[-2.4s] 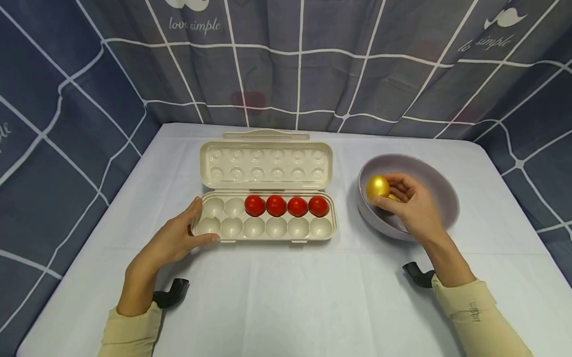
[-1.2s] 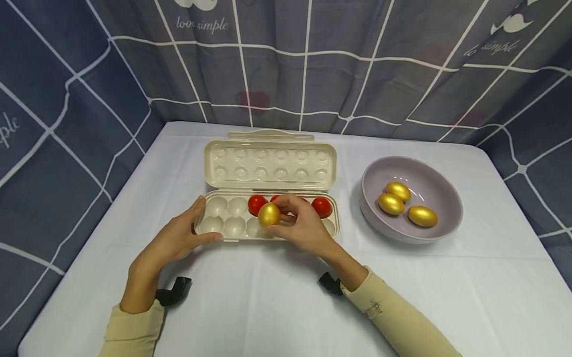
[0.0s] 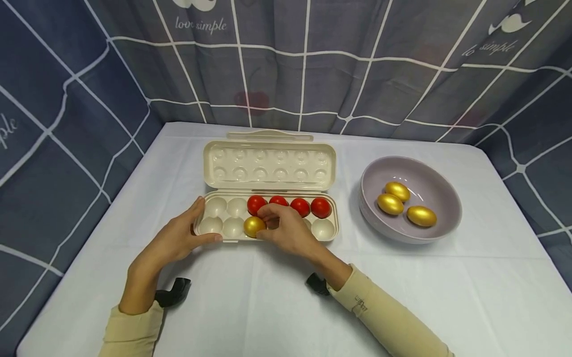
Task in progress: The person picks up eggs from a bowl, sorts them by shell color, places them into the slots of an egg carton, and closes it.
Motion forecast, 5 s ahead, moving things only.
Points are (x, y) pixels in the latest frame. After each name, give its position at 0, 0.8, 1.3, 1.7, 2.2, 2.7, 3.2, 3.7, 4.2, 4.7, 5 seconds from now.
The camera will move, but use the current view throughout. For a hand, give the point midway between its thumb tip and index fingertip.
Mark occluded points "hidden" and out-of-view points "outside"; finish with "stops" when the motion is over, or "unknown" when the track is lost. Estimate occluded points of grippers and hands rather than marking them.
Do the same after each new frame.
golden egg: (390, 203) (390, 203) (390, 203) (390, 203) (390, 203) (388, 202) (379, 203) (380, 205) (380, 204) (383, 194) (389, 188)
right hand: (254, 227) (265, 223) (322, 208) (371, 202) (399, 199) (390, 197) (380, 199) (376, 203) (377, 202) (382, 192) (390, 186)

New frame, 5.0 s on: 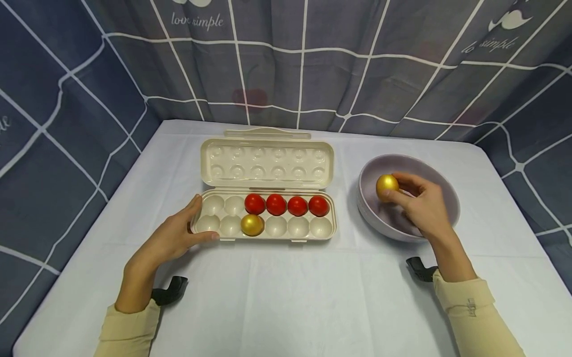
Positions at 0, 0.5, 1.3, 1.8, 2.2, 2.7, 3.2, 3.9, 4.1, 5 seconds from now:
golden egg: (387, 186) (376, 185) (289, 215) (278, 224) stops
right hand: (388, 184) (377, 184) (285, 217) (273, 225) (274, 227) (273, 226) (304, 210) (377, 199) (395, 196) (395, 182)

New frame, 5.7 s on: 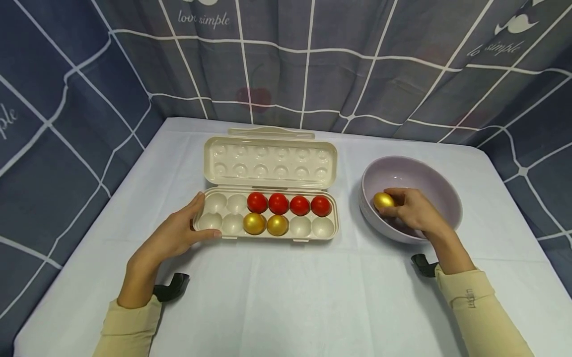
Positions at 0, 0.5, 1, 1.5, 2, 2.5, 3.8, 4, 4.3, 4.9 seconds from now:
golden egg: (383, 202) (384, 203) (393, 189) (386, 186) (336, 203) (306, 215) (300, 225) stops
right hand: (379, 204) (379, 203) (391, 189) (386, 187) (335, 206) (303, 219) (298, 226) (299, 224) (314, 223) (393, 208)

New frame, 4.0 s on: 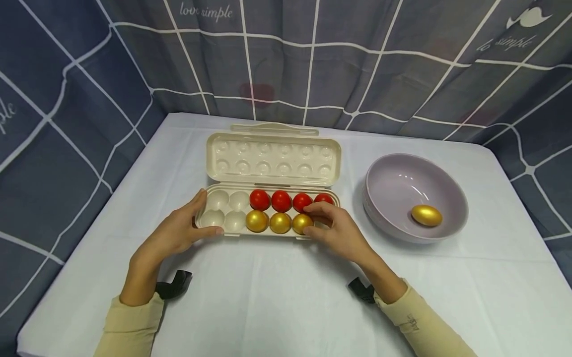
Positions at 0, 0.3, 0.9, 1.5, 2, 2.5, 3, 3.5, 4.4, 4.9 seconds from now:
golden egg: (426, 215) (426, 215) (426, 213) (426, 211) (425, 196) (408, 193) (391, 197) (391, 199) (393, 185) (355, 199)
right hand: (302, 222) (318, 221) (399, 206) (422, 200) (422, 191) (405, 191) (388, 197) (387, 198) (392, 186) (352, 199)

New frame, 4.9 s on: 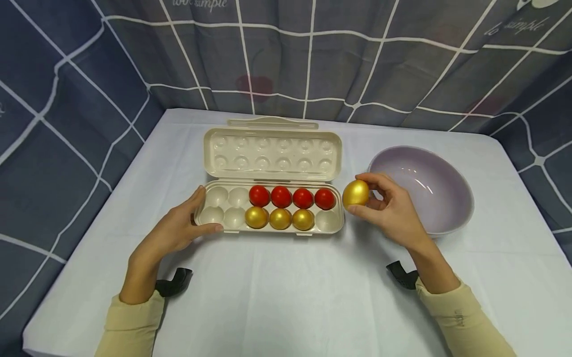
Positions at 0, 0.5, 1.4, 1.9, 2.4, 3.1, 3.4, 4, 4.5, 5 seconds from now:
golden egg: (356, 194) (332, 213) (329, 215) (326, 219) stops
cream plastic egg carton with hinged lid: (272, 181) (272, 181) (272, 181) (272, 181) (272, 181) (272, 181) (272, 181) (271, 181) (271, 181) (269, 198)
right hand: (353, 194) (328, 215) (322, 217) (323, 218) (325, 217) (328, 202) (331, 180) (334, 142) (337, 144) (332, 176)

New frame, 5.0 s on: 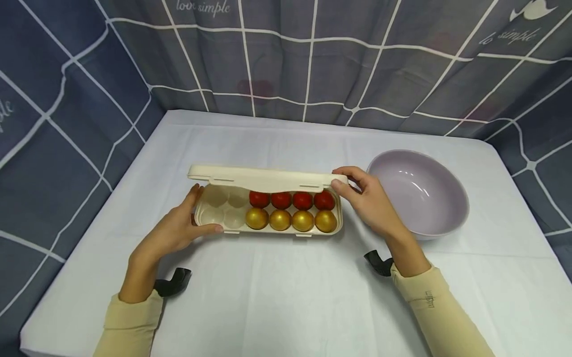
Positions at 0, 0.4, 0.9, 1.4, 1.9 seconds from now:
left hand: (208, 204) (194, 189) (211, 208) (216, 216) (216, 216)
right hand: (332, 179) (324, 201) (312, 219) (307, 223) (306, 222)

